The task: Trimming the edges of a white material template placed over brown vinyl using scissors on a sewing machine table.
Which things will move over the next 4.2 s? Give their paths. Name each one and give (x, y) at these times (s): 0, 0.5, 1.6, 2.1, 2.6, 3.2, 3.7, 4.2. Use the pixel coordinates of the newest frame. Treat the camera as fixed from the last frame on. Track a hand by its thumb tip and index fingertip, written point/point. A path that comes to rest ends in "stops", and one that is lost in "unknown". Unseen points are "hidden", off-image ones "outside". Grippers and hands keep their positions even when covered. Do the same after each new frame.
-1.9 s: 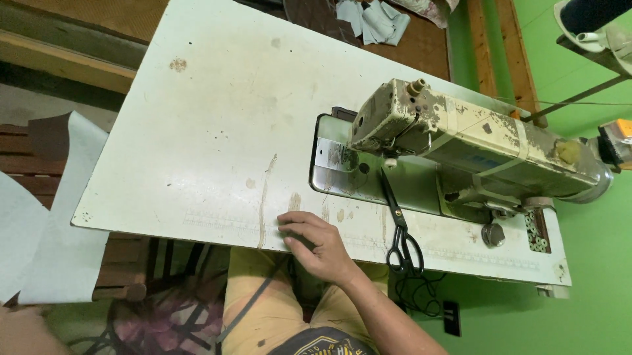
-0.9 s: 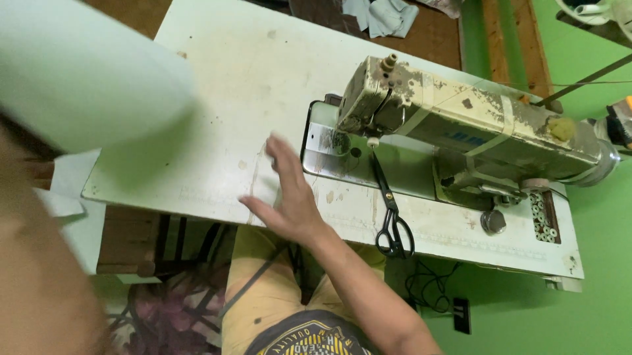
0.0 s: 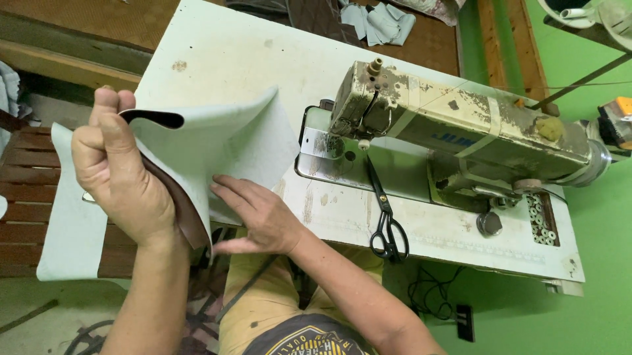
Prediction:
brown vinyl panel with white backing: (212, 153) (220, 151) (200, 208) (197, 295) (172, 274) (235, 145) (243, 132) (236, 139)
left hand: (109, 121)/(122, 152) (145, 185)/(134, 189) (126, 171)/(130, 162) unknown
right hand: (209, 255)/(215, 188) (302, 138)/(284, 126) (235, 237)/(212, 240) (230, 198)/(211, 188) (279, 192)/(240, 165) (228, 196)/(250, 159) (269, 162)/(284, 134) (260, 162)/(280, 135)

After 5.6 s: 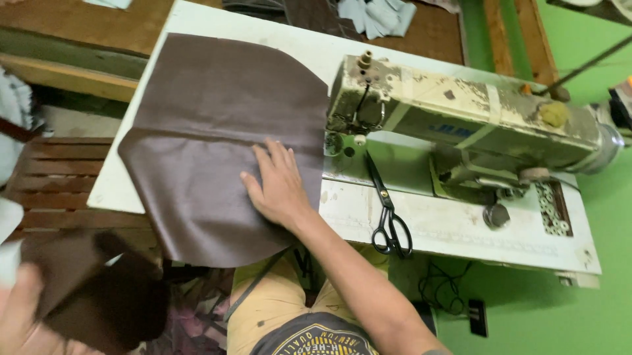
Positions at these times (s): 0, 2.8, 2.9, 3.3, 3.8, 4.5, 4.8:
long white-backed vinyl strip: hidden (267, 69) (252, 32) (278, 134) (281, 125) (287, 117) (294, 109)
right hand: (241, 177)/(251, 148) (266, 45)/(259, 29) (292, 15)/(298, 16) (293, 208)/(292, 192) (351, 180)/(375, 162) (376, 190)/(372, 194) (422, 283)/(435, 294)

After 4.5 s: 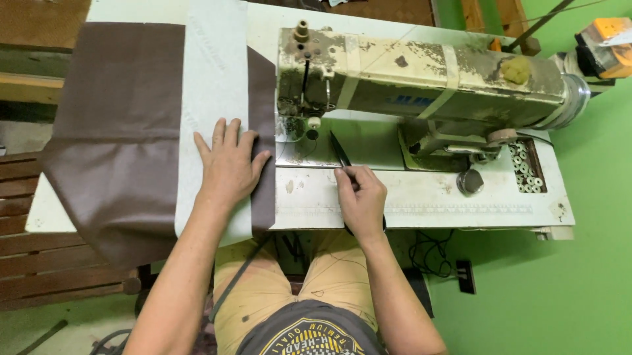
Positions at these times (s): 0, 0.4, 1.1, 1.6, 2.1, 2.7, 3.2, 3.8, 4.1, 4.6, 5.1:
long white-backed vinyl strip: (214, 104) (215, 97) (227, 109) (238, 117) (244, 110) (247, 107) (247, 104) (250, 110) stops
left hand: (267, 153)/(255, 137) (260, 147)/(255, 123) (231, 138)/(189, 94) (250, 131)/(222, 98) (264, 139)/(257, 117) (266, 137)/(259, 118) (267, 136)/(263, 117) (266, 141)/(267, 134) (265, 146)/(267, 137) stops
right hand: (339, 170)/(336, 174) (392, 261)/(406, 270) (248, 260)/(267, 230) (255, 269)/(265, 280) (264, 268)/(265, 275) (270, 265)/(275, 276) (273, 260)/(271, 254) (268, 191)/(275, 194) (277, 183)/(277, 189) (292, 137)/(294, 136) (307, 122)/(313, 123)

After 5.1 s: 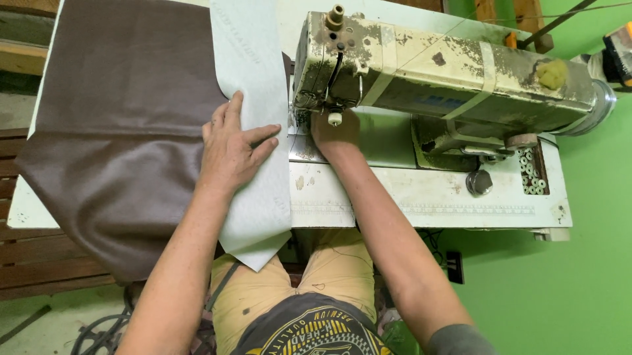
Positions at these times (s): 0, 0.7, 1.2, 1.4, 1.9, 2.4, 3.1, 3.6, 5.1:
brown vinyl panel with white backing: (156, 135) (170, 139) (169, 143) (165, 142) (168, 141) (168, 141) (173, 143) (187, 120) (184, 117)
long white-backed vinyl strip: (264, 106) (272, 111) (271, 112) (270, 109) (269, 111) (268, 112) (273, 113) (280, 96) (274, 95)
left hand: (276, 143)/(278, 132) (288, 145)/(288, 134) (284, 146)/(284, 134) (281, 146)/(281, 133) (274, 143)/(282, 134) (261, 137)/(281, 137) (282, 149)/(286, 138) (295, 133)/(297, 122) (251, 115)/(266, 99)
right hand: (318, 114)/(323, 116) (299, 182)/(306, 171) (295, 186)/(296, 182) (296, 182)/(290, 185) (297, 180)/(291, 176) (293, 174)/(291, 169) (298, 176)/(299, 159) (301, 167)/(302, 153) (261, 239)/(253, 223)

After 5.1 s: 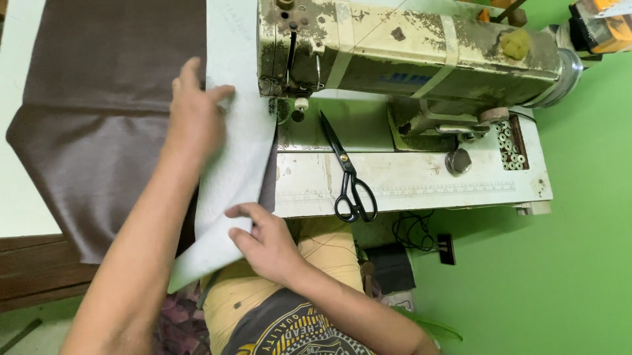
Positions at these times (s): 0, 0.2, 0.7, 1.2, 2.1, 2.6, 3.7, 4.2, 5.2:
brown vinyl panel with white backing: (143, 113) (143, 113) (143, 113) (143, 113) (141, 107) (142, 89) stops
long white-backed vinyl strip: (237, 84) (235, 87) (237, 87) (235, 84) (234, 77) (234, 67) (232, 73) (234, 73) (236, 79)
left hand: (217, 106)/(232, 89) (279, 167)/(271, 142) (274, 172)/(281, 143) (268, 172)/(277, 146) (271, 160)/(279, 136) (270, 142)/(277, 121) (234, 182)/(272, 159) (276, 190)/(237, 125) (248, 188)/(269, 156)
right hand: (234, 232)/(226, 216) (246, 254)/(241, 252) (259, 264)/(249, 264) (595, 72)/(594, 78) (572, 93)/(567, 78) (569, 93)/(552, 80) (576, 72)/(568, 74) (576, 84)/(583, 81) (565, 97)/(576, 89)

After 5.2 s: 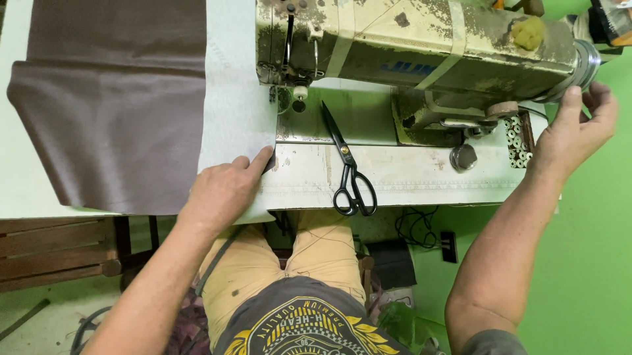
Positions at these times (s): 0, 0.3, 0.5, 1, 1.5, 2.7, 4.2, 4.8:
brown vinyl panel with white backing: (143, 71) (143, 71) (143, 71) (143, 71) (134, 67) (135, 61) (140, 46) (141, 45)
long white-backed vinyl strip: (234, 67) (233, 69) (234, 69) (233, 66) (229, 60) (230, 56) (230, 47) (229, 46)
left hand: (245, 179)/(267, 147) (243, 181)/(266, 153) (244, 181)/(267, 152) (240, 180)/(266, 149) (243, 178)/(264, 145) (246, 164)/(266, 133) (250, 143)/(264, 122) (258, 140)/(268, 124)
right hand: (576, 93)/(589, 85) (572, 94)/(584, 84) (580, 87)/(597, 77) (591, 45)/(584, 40) (568, 92)/(552, 95) (584, 79)/(569, 83) (580, 83)/(563, 78) (575, 85)/(564, 76)

